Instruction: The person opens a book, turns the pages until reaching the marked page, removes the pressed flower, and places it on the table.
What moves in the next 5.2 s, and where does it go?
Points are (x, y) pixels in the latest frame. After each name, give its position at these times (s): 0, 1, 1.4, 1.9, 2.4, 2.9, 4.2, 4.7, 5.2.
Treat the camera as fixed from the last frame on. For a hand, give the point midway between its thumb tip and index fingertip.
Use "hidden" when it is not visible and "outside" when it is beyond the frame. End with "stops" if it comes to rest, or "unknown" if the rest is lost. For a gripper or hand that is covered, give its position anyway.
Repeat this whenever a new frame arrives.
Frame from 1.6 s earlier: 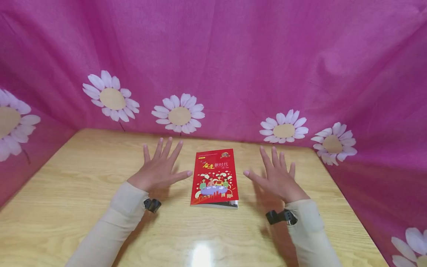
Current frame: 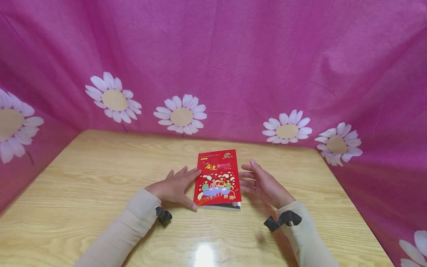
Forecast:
red paperback book: (218, 178) (219, 178) (218, 178) (213, 179) (209, 179) (201, 177) (199, 182) stops
right hand: (246, 162) (245, 160) (244, 157) (226, 158) (203, 168) (194, 178) (187, 189) (214, 172) (229, 176)

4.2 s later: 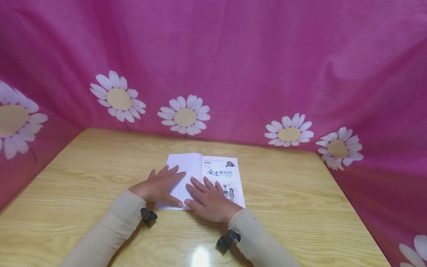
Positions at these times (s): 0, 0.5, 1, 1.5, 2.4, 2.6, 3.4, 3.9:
right hand: (190, 189) (217, 173) (231, 177) (229, 179) (227, 178) (226, 175) (231, 162) (215, 176)

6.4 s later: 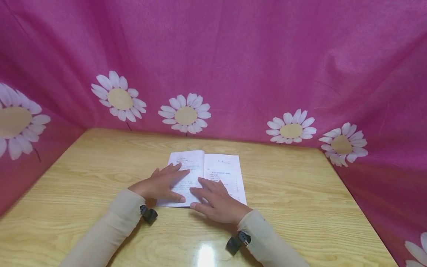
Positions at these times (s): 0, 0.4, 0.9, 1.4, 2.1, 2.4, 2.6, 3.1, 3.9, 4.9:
right hand: (195, 194) (207, 180) (228, 174) (230, 177) (230, 178) (229, 177) (228, 176) (231, 166) (234, 160) (212, 176)

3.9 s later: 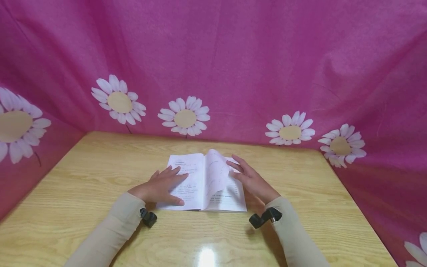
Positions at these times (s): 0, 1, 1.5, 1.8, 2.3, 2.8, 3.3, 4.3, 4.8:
right hand: (233, 162) (212, 178) (202, 185) (200, 188) (197, 191) unknown

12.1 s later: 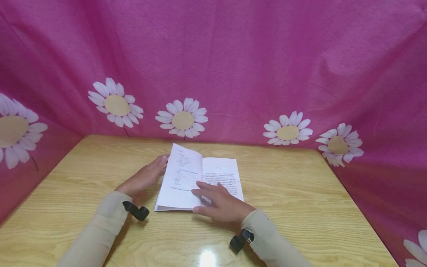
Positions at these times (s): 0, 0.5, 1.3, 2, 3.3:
left hand: (173, 155) (188, 174) (190, 186) unknown
right hand: (197, 197) (196, 199) (202, 190) (228, 179) (227, 182)

